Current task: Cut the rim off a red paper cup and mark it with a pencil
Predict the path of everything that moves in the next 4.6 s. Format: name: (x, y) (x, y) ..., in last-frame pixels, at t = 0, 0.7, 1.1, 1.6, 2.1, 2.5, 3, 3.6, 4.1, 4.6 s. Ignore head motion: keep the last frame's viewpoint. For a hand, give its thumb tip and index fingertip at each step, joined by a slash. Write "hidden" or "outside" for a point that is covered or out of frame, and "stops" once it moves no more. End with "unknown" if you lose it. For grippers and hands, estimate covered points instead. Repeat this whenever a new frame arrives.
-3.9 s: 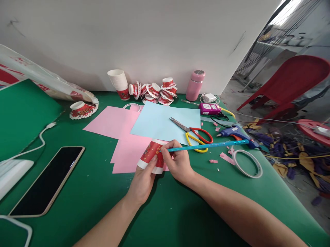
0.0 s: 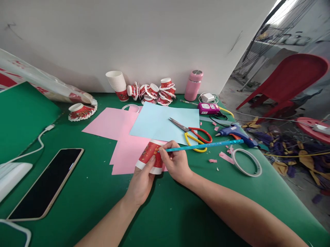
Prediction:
blue pencil: (200, 146) (201, 144) (186, 177) (183, 180) (209, 164) (204, 149) (201, 146) stops
left hand: (154, 153)/(156, 147) (153, 152)/(155, 145) (150, 152)/(154, 145) (156, 157)/(155, 145) (148, 150)/(151, 145) (152, 153)/(155, 146) (155, 155)/(157, 145) stops
right hand: (161, 148)/(162, 152) (164, 145)/(165, 150) (167, 141)/(168, 135) (162, 146)/(162, 143) (176, 135)/(168, 131) (163, 146)/(161, 150) (161, 146)/(162, 151) (160, 148)/(161, 152) (160, 148)/(161, 153) (161, 148)/(163, 154)

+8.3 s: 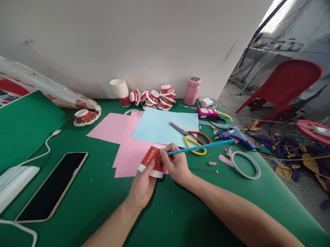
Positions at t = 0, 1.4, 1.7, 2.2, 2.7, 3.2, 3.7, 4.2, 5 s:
blue pencil: (197, 148) (197, 147) (200, 147) (188, 179) (178, 178) (197, 146) stops
right hand: (162, 151)/(165, 156) (163, 151)/(166, 157) (164, 148)/(167, 155) (164, 148)/(165, 141) (168, 143)/(168, 136) (162, 149)/(160, 152) (161, 149)/(163, 153) stops

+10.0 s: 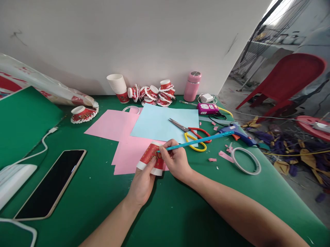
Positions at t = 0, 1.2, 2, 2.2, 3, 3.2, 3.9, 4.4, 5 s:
blue pencil: (195, 142) (195, 142) (196, 141) (195, 141) (196, 141) (200, 139) (189, 175) (210, 155) (197, 142)
right hand: (161, 147)/(163, 152) (162, 148)/(165, 152) (163, 147)/(166, 152) (162, 147)/(166, 151) (162, 148)/(166, 152) (166, 142)/(169, 148) (164, 144)/(164, 142) (177, 136)/(164, 134) (162, 145)/(165, 150)

